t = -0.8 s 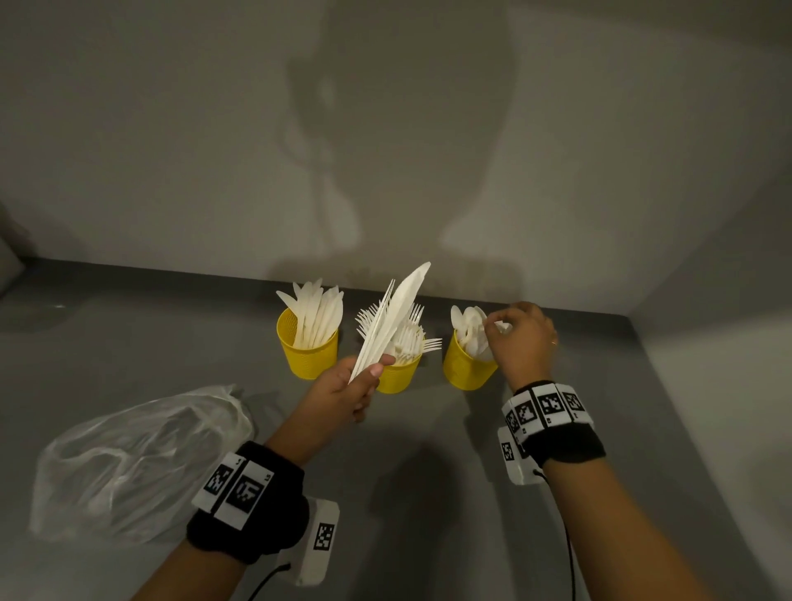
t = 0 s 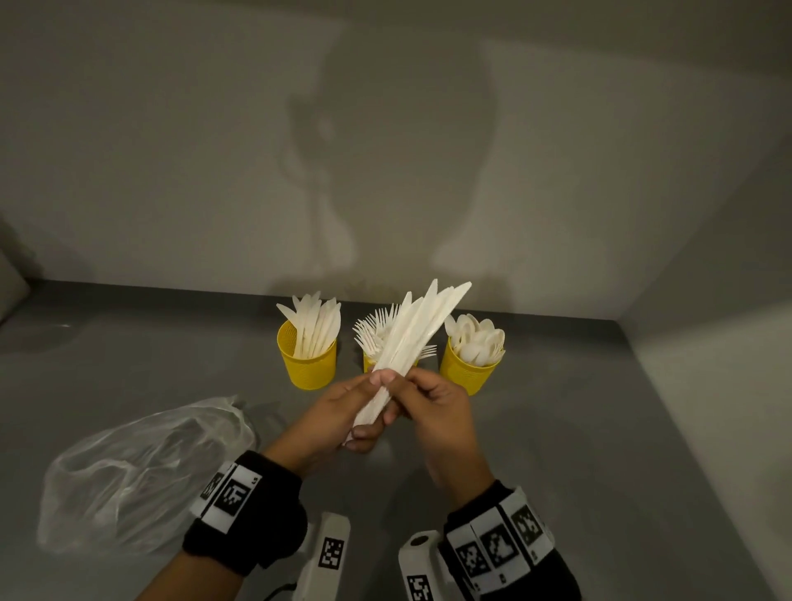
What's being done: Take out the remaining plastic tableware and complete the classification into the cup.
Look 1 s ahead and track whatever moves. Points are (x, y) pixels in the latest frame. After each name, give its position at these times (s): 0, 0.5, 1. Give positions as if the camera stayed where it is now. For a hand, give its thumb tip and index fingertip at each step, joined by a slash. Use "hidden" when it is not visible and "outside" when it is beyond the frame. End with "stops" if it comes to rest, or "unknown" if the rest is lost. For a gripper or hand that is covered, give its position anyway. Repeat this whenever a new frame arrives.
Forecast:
bunch of white plastic knives: (408, 344) (401, 340) (352, 315)
left hand: (382, 370)/(408, 389) (374, 376)/(388, 344) (324, 357)/(328, 321)
right hand: (387, 374)/(378, 383) (383, 362)/(373, 361) (322, 337)/(323, 348)

